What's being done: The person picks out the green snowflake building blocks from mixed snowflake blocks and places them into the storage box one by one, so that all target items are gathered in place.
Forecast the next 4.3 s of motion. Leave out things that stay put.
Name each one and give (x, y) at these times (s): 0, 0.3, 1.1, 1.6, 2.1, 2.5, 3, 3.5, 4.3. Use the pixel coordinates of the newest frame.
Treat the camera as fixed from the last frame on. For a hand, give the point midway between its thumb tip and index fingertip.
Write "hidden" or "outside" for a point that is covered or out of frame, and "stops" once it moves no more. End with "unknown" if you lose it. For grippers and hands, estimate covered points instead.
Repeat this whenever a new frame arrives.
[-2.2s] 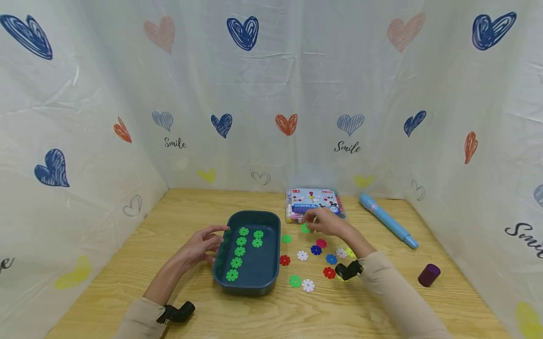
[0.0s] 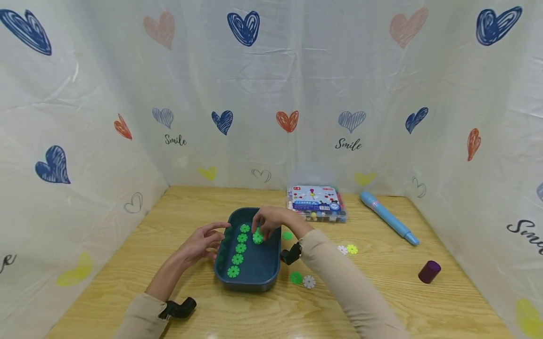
green snowflake block: (258, 237) (257, 240) (257, 246) stops
right hand: (253, 235) (253, 238) (253, 243) (258, 228) (279, 222) (292, 227) (291, 233) (284, 238) (285, 238)

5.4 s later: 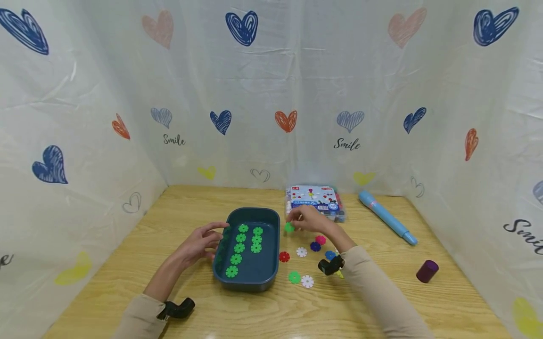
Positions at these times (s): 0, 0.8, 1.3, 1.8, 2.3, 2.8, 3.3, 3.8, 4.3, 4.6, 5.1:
green snowflake block: (289, 228) (283, 219) (272, 222) (260, 230) (252, 241) (251, 249) (248, 256) stops
right hand: (287, 226) (279, 217) (268, 219) (256, 229) (247, 238) (245, 247) (242, 254) (244, 248) (261, 238) (277, 241) (290, 255)

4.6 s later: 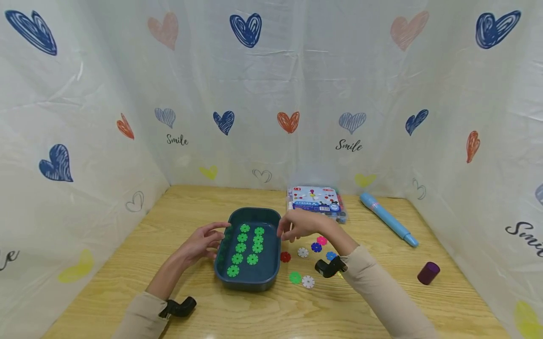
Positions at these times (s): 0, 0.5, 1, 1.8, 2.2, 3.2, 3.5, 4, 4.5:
green snowflake block: (295, 278) (295, 278) (295, 278) (295, 278) (295, 279) (296, 271) (296, 267) (297, 253) (289, 235)
right hand: (279, 241) (291, 255) (295, 270) (294, 281) (294, 283) (295, 274) (294, 269) (293, 253) (284, 234)

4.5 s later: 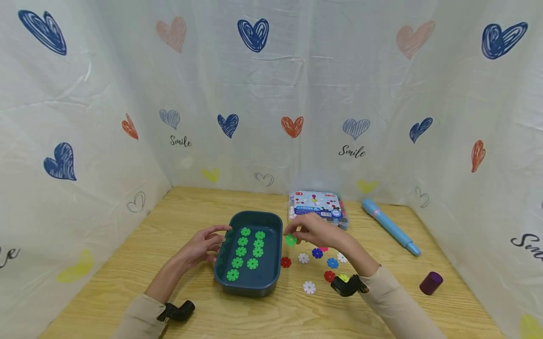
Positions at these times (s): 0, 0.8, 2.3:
green snowflake block: (290, 240) (271, 239) (251, 270)
right hand: (285, 238) (265, 237) (244, 268)

